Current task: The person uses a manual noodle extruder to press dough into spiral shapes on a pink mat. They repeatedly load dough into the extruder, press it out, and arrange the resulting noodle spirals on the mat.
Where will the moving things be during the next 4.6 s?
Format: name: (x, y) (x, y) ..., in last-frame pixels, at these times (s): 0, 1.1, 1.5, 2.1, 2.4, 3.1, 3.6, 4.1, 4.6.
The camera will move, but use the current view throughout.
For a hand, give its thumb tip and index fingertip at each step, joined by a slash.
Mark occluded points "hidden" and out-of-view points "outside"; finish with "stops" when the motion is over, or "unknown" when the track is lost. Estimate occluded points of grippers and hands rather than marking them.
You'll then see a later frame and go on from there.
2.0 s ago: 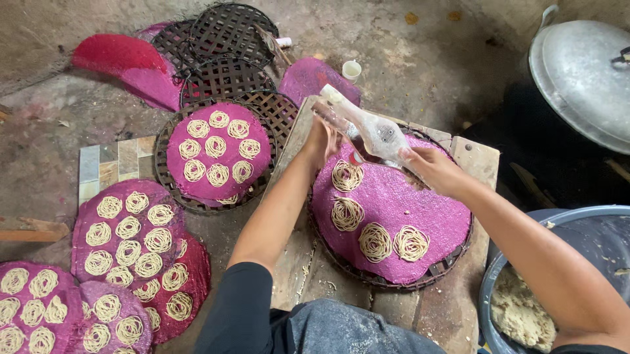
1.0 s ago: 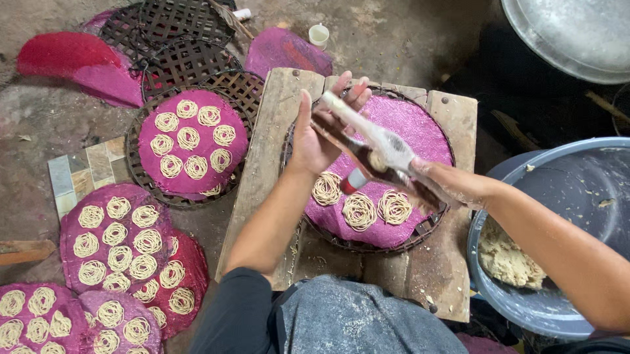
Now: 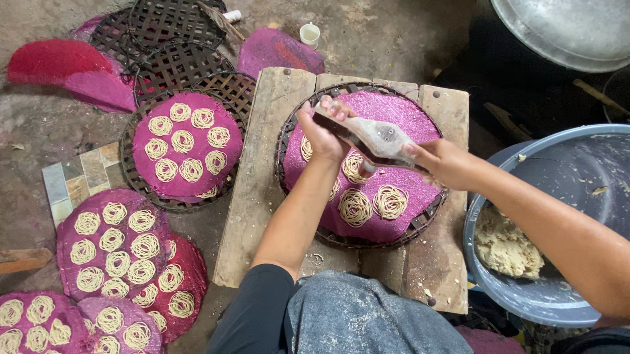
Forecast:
wooden manual noodle extruder: (381, 141) (419, 162) (432, 154) (448, 145) (457, 145) (504, 188) (503, 207) (506, 208) (570, 273)
left hand: (306, 96)/(324, 105) (339, 92)/(364, 107) (362, 89)/(377, 109) (378, 92)/(389, 105) (404, 110)/(424, 125) (354, 141)/(366, 133) (328, 153)/(339, 145) (357, 163)/(364, 157) (478, 177)/(476, 179)
right hand: (402, 147)/(409, 153) (450, 167)/(440, 189) (455, 163)/(454, 167) (474, 154)/(478, 163) (483, 156)/(483, 171) (536, 228)/(496, 206) (515, 245)/(479, 228) (512, 247)/(471, 236) (572, 306)/(544, 252)

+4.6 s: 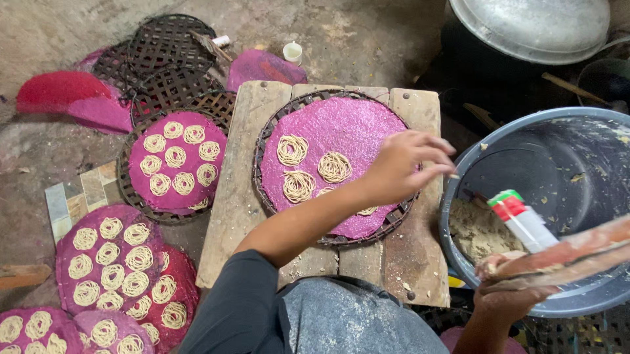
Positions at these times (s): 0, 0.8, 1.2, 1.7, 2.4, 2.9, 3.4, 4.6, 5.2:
wooden manual noodle extruder: (551, 267) (507, 250) (493, 237) (470, 237) (485, 256) (466, 234) (362, 270) (451, 191) (475, 203)
round woven tray with pink mat: (337, 166) (337, 166) (337, 166) (337, 166) (327, 156) (329, 178) (326, 185) stops
narrow wooden dough spatula: hidden hidden hidden hidden (499, 212) (499, 212) (499, 212) hidden (506, 258)
left hand: (444, 172)/(443, 175) (232, 220)/(229, 202) (226, 238)/(221, 227) (224, 231)/(219, 221) (249, 162)/(241, 153) (317, 107)/(313, 84) (346, 277)/(378, 256) (451, 220)/(456, 207) (475, 228)/(476, 220)
right hand: (554, 300)/(526, 249) (516, 249)/(474, 237) (493, 260)/(460, 248) (476, 265)/(448, 255) (470, 271)/(447, 262) (463, 269)/(441, 260) (398, 276)/(397, 229) (523, 247)/(532, 235) (520, 274)/(516, 272)

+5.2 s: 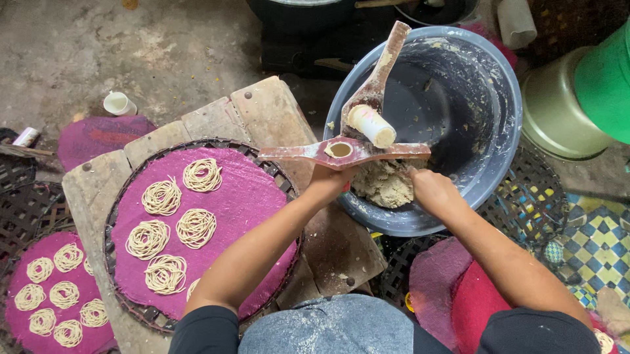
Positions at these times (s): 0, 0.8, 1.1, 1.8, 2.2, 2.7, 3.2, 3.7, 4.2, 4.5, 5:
wooden manual noodle extruder: (346, 146) (268, 135) (258, 168) (175, 209) (192, 206) (175, 198) (146, 190) (157, 170) (248, 191) (258, 219) (234, 266)
narrow wooden dough spatula: (402, 169) (399, 178) (339, 162) (208, 195) (189, 214) (177, 202) (151, 197) (212, 194) (392, 175) stops
scoop of pale dough: hidden (365, 160) (291, 152) (171, 212) (182, 214) (167, 206) (145, 199) (166, 180) hidden hidden hidden
left hand: (358, 167)/(356, 159) (287, 148)/(281, 136) (272, 178)/(251, 150) (197, 221)/(177, 186) (211, 215)/(193, 184) (198, 209)/(167, 177) (159, 193)/(113, 173) (167, 180)/(131, 161) (256, 224)/(262, 211) (270, 247)/(264, 216) (262, 273)/(255, 259)
right hand: (416, 177)/(414, 176) (417, 190)/(404, 178) (361, 172)/(345, 164) (256, 184)/(227, 170) (211, 206)/(193, 192) (211, 193)/(192, 178) (201, 199)/(174, 186) (244, 202)/(226, 188) (356, 171)/(378, 122) (290, 185)/(264, 130) (238, 279)/(200, 240)

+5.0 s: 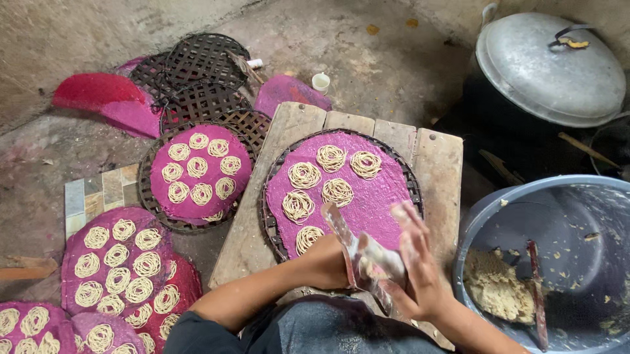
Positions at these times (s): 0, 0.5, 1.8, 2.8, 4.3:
wooden manual noodle extruder: (369, 263) (393, 260) (502, 323) (514, 321) (521, 330)
left hand: (365, 284)/(366, 269) (326, 270)/(322, 231) (241, 212)/(236, 209) stops
right hand: (384, 275)/(407, 231) (404, 320)/(405, 266) (445, 313)/(463, 298) (457, 309)/(467, 294) (461, 319)/(479, 307)

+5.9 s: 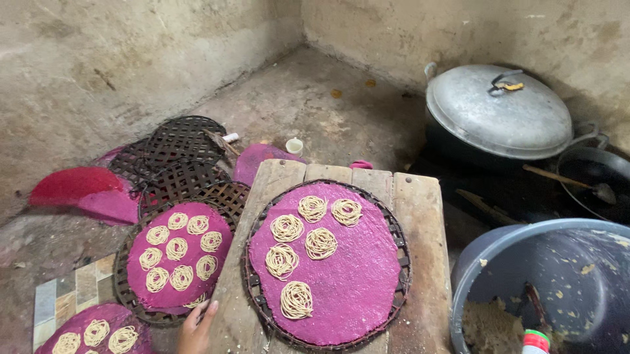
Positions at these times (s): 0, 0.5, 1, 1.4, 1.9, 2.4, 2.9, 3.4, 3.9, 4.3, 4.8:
wooden manual noodle extruder: hidden hidden hidden (536, 325) (341, 294) (324, 264) (317, 259) (333, 245) (353, 238) (360, 271) (358, 251)
left hand: (219, 294)/(217, 290) (208, 268)/(205, 270) (222, 299)/(202, 284) (260, 274)/(251, 250) (247, 230)/(296, 203) (229, 222)/(245, 222) (225, 219)/(243, 220) (254, 213)/(286, 211) (286, 283)/(285, 250) (261, 220)/(297, 211) (272, 207)/(295, 212)

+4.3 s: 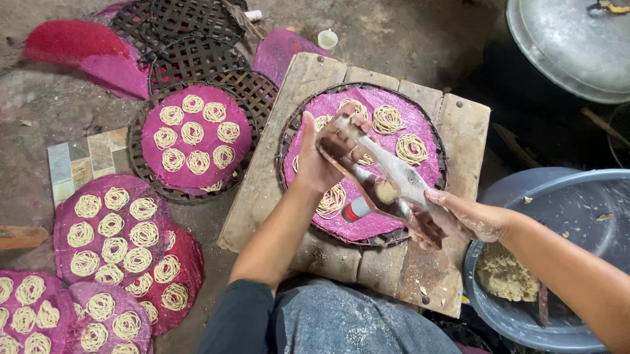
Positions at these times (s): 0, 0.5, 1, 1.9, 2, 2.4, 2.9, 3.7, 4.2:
wooden manual noodle extruder: (398, 187) (395, 167) (401, 163) (430, 159) (430, 174) (427, 168) (426, 166) (449, 159) (418, 198)
left hand: (304, 116)/(344, 112) (311, 104)/(337, 115) (319, 103)/(342, 115) (360, 153)/(362, 140) (366, 121)/(382, 117) (358, 94)/(378, 114) (358, 92)/(377, 111) (404, 140)/(416, 158) (344, 130)/(370, 146)
right hand: (435, 191)/(418, 220) (422, 178)/(426, 186) (426, 173)/(429, 191) (455, 175)/(439, 180) (459, 185)/(437, 203) (452, 180)/(444, 189) (453, 177)/(445, 192) (472, 174)/(466, 177) (450, 208)/(437, 228)

